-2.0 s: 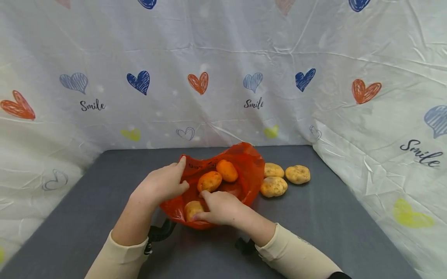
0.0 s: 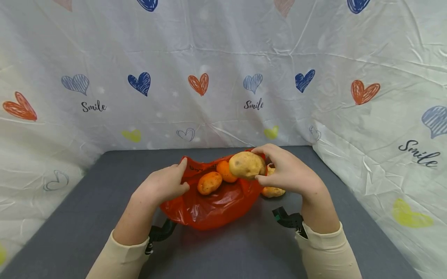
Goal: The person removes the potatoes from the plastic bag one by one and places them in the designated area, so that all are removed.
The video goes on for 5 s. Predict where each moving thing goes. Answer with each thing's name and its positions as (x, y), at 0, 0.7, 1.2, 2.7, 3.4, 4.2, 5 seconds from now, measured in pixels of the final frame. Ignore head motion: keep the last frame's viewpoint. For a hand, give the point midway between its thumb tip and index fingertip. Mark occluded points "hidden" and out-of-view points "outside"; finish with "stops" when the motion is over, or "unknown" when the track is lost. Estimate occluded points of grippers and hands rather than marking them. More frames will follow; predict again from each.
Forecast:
yellow potato: (247, 165) (271, 158) (285, 158) (302, 189) stops
right hand: (253, 167) (276, 159) (289, 158) (309, 190) (303, 170) (226, 162) (211, 188)

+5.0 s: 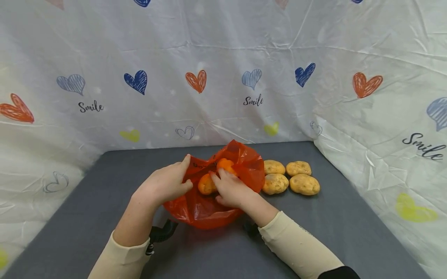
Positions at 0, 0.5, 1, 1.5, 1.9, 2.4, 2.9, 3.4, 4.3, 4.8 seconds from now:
yellow potato: (208, 184) (211, 186) (210, 190) (217, 180) (230, 170) (252, 157) (270, 153) (279, 175) (279, 202) (279, 202)
left hand: (188, 169) (189, 170) (189, 170) (187, 170) (184, 169) (176, 166) (172, 168) (169, 168) (174, 169) (176, 169)
right hand: (211, 187) (216, 187) (214, 190) (219, 180) (235, 168) (259, 157) (278, 154) (285, 175) (281, 198) (284, 195)

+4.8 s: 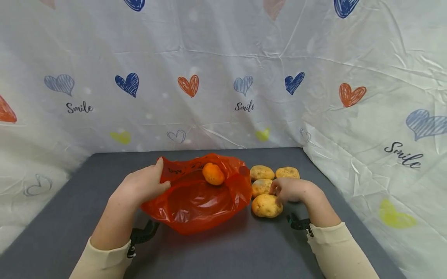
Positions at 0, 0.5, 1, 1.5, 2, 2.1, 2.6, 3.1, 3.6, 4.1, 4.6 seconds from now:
yellow potato: (214, 174) (214, 174) (214, 174) (214, 174) (214, 174) (214, 174) (207, 178) (204, 184) (204, 187) (202, 183) (205, 183)
left hand: (165, 173) (166, 173) (174, 174) (176, 177) stops
right hand: (273, 200) (271, 179) (253, 169) (207, 173) (210, 183) (209, 183) (208, 183) (206, 182) (206, 186) (206, 183) (210, 178)

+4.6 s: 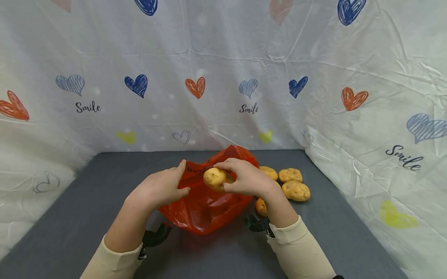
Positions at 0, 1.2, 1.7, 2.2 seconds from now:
yellow potato: (217, 179) (250, 181) (290, 179) (299, 199)
right hand: (217, 177) (254, 177) (291, 178) (301, 197)

